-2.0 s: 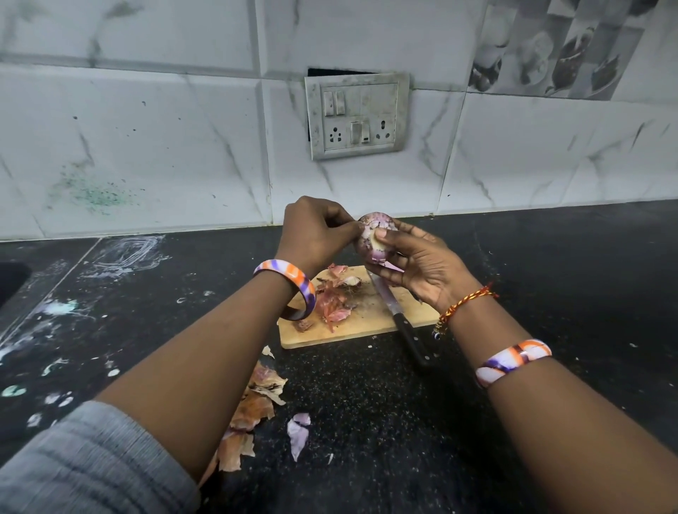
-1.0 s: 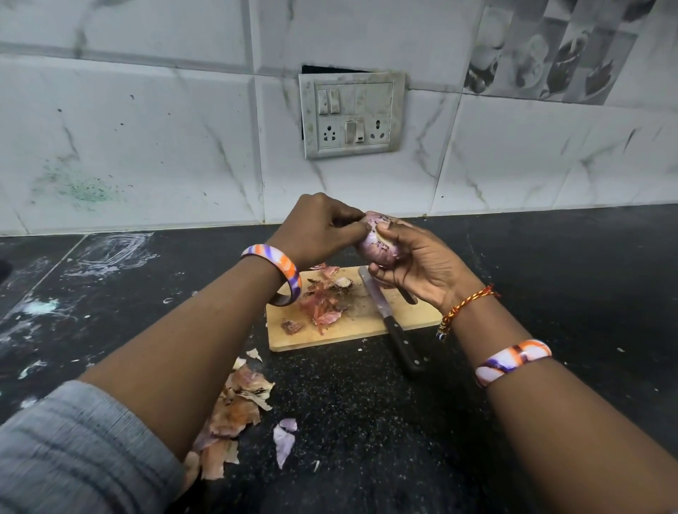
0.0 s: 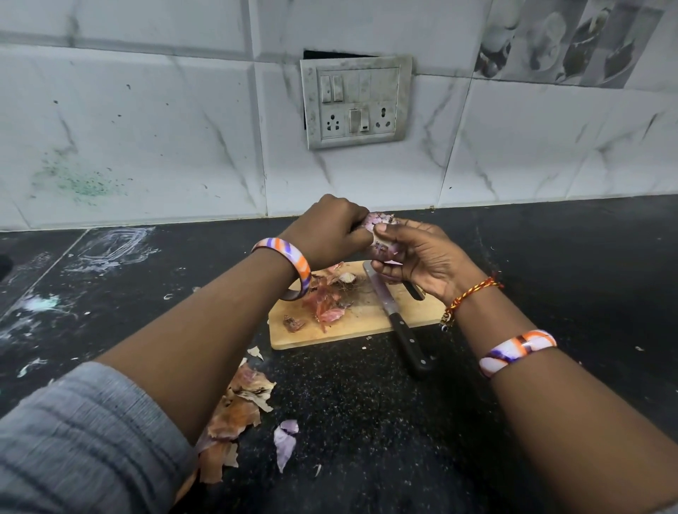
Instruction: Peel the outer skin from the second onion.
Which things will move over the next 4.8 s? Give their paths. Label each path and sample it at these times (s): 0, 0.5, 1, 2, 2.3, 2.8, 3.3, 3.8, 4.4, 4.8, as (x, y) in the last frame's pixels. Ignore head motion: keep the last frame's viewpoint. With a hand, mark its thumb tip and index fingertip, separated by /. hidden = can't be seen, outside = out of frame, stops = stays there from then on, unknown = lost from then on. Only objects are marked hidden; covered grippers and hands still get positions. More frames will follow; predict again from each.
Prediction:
purple onion: (382, 237) (387, 223) (384, 230) (375, 227) (372, 224) (371, 225) (376, 220) (373, 228) (374, 230) (373, 236)
left hand: (367, 228)/(346, 240) (369, 216)/(374, 225) (360, 214)/(363, 225) (377, 222)/(368, 244) (357, 217)/(354, 239) (351, 215)/(359, 238) (358, 216)/(360, 216) (370, 222)/(344, 241) (381, 235)/(379, 223) (365, 221)/(360, 230)
right hand: (371, 231)/(378, 229) (382, 217)/(388, 216) (377, 223)/(381, 222) (370, 230)/(372, 207) (367, 227)/(369, 205) (367, 226)/(369, 209) (373, 225)/(377, 201) (362, 226)/(367, 210) (372, 219)/(373, 212) (361, 228)/(365, 212)

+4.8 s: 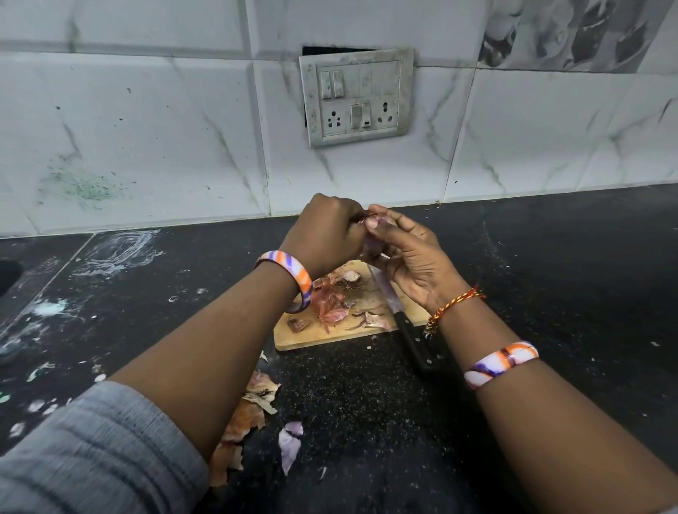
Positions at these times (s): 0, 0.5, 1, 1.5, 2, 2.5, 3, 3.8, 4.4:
purple onion: (375, 234) (375, 226) (374, 227) (387, 210) (371, 218) (384, 213) (376, 219) (373, 220) (382, 209)
left hand: (366, 219)/(362, 228) (369, 232)/(363, 221) (354, 217)/(350, 234) (319, 232)/(330, 227) (379, 220)/(358, 220) (362, 200)/(363, 201) (334, 200)/(340, 198) (356, 206)/(359, 198) (313, 215)/(316, 217)
right hand: (363, 226)/(366, 209) (368, 216)/(371, 199) (361, 218)/(369, 200) (396, 190)/(381, 199) (381, 194)/(360, 209) (408, 193)/(370, 214) (384, 207)/(377, 210) (371, 219)/(377, 211) (389, 201)/(384, 203)

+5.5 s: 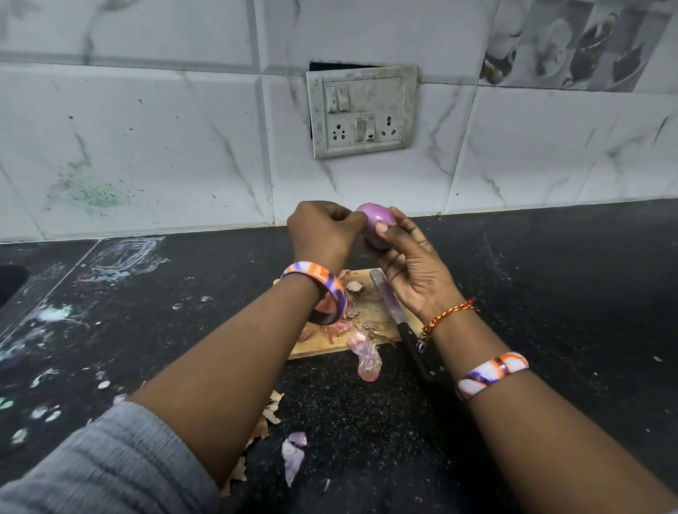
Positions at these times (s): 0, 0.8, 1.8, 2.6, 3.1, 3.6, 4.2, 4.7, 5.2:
purple onion: (376, 225) (381, 226) (384, 213) (372, 229) (361, 233) (372, 224) (373, 227) (386, 224) (395, 212)
left hand: (358, 213)/(356, 231) (358, 212)/(362, 226) (369, 214)/(369, 200) (352, 227)/(352, 230) (339, 229)/(337, 232) (353, 219)/(358, 215) (331, 203)/(335, 209) (377, 200)/(385, 216) (340, 207)/(349, 224)
right hand: (373, 230)/(383, 211) (366, 240)/(379, 203) (370, 247)/(382, 196) (358, 260)/(365, 208) (348, 262)/(353, 212) (352, 252)/(364, 197) (373, 248)/(370, 206) (363, 230)/(369, 201) (394, 200)/(398, 190)

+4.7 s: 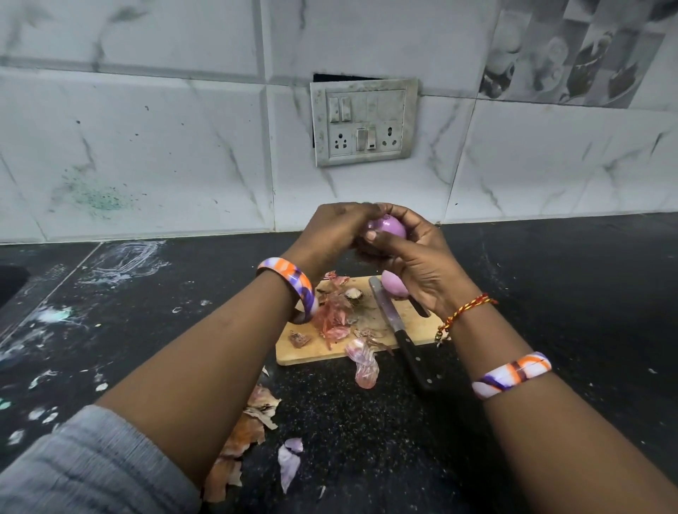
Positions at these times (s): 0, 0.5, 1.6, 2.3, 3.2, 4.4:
purple onion: (386, 232) (394, 221) (378, 228) (375, 222) (386, 252) (384, 231)
left hand: (377, 208)/(384, 225) (341, 214)/(349, 232) (349, 205)/(347, 215) (363, 201)/(365, 226) (358, 244)/(364, 238) (367, 238)/(364, 213)
right hand: (363, 237)/(370, 210) (394, 209)/(397, 200) (375, 231)/(383, 218) (380, 223)/(376, 197) (373, 265)/(380, 234) (405, 216)/(375, 225)

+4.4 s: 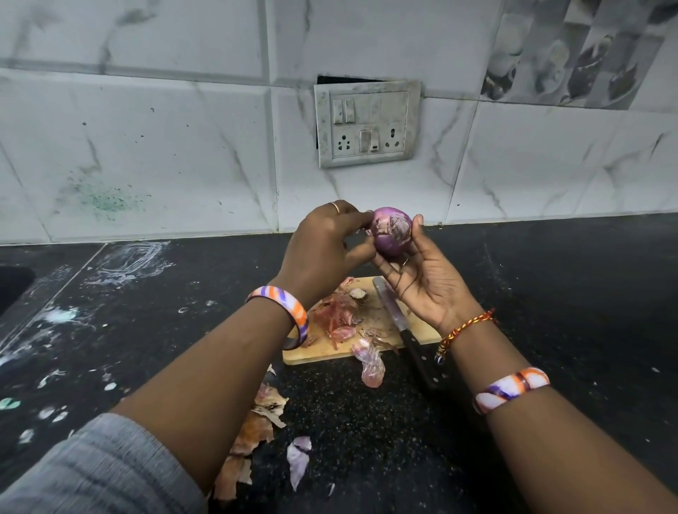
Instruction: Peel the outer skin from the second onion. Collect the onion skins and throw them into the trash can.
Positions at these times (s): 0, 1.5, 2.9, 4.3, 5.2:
purple onion: (390, 231) (399, 238) (425, 311) (410, 303) (410, 303)
pile of onion skins: (339, 315) (339, 315) (339, 315) (331, 311) (306, 367)
left hand: (374, 238)/(371, 214) (381, 208)/(376, 225) (369, 259)/(361, 269) (323, 272)/(344, 268) (272, 244)/(276, 263)
right hand: (411, 217)/(381, 226) (409, 217)/(387, 228) (417, 293)/(425, 303) (346, 294)/(346, 286) (283, 276)/(297, 284)

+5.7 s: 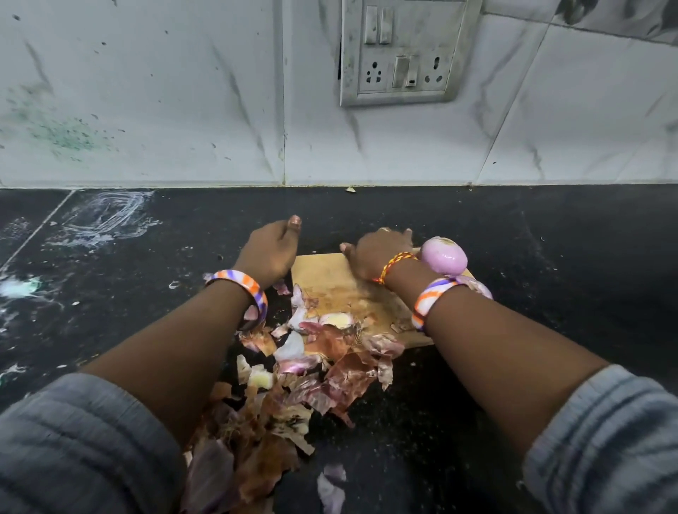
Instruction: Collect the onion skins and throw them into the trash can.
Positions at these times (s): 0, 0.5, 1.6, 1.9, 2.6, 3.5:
pile of onion skins: (316, 362) (316, 362) (298, 372) (292, 377) (282, 397) (232, 438)
left hand: (297, 213)/(296, 241) (292, 208)/(295, 231) (293, 242)/(293, 255) (295, 249)/(298, 269) (316, 299)/(292, 326) (221, 285)/(186, 334)
right hand: (346, 244)/(370, 245) (329, 244)/(311, 241) (338, 260)/(346, 239) (313, 288)/(297, 286) (345, 329)/(360, 315) (305, 357)/(331, 347)

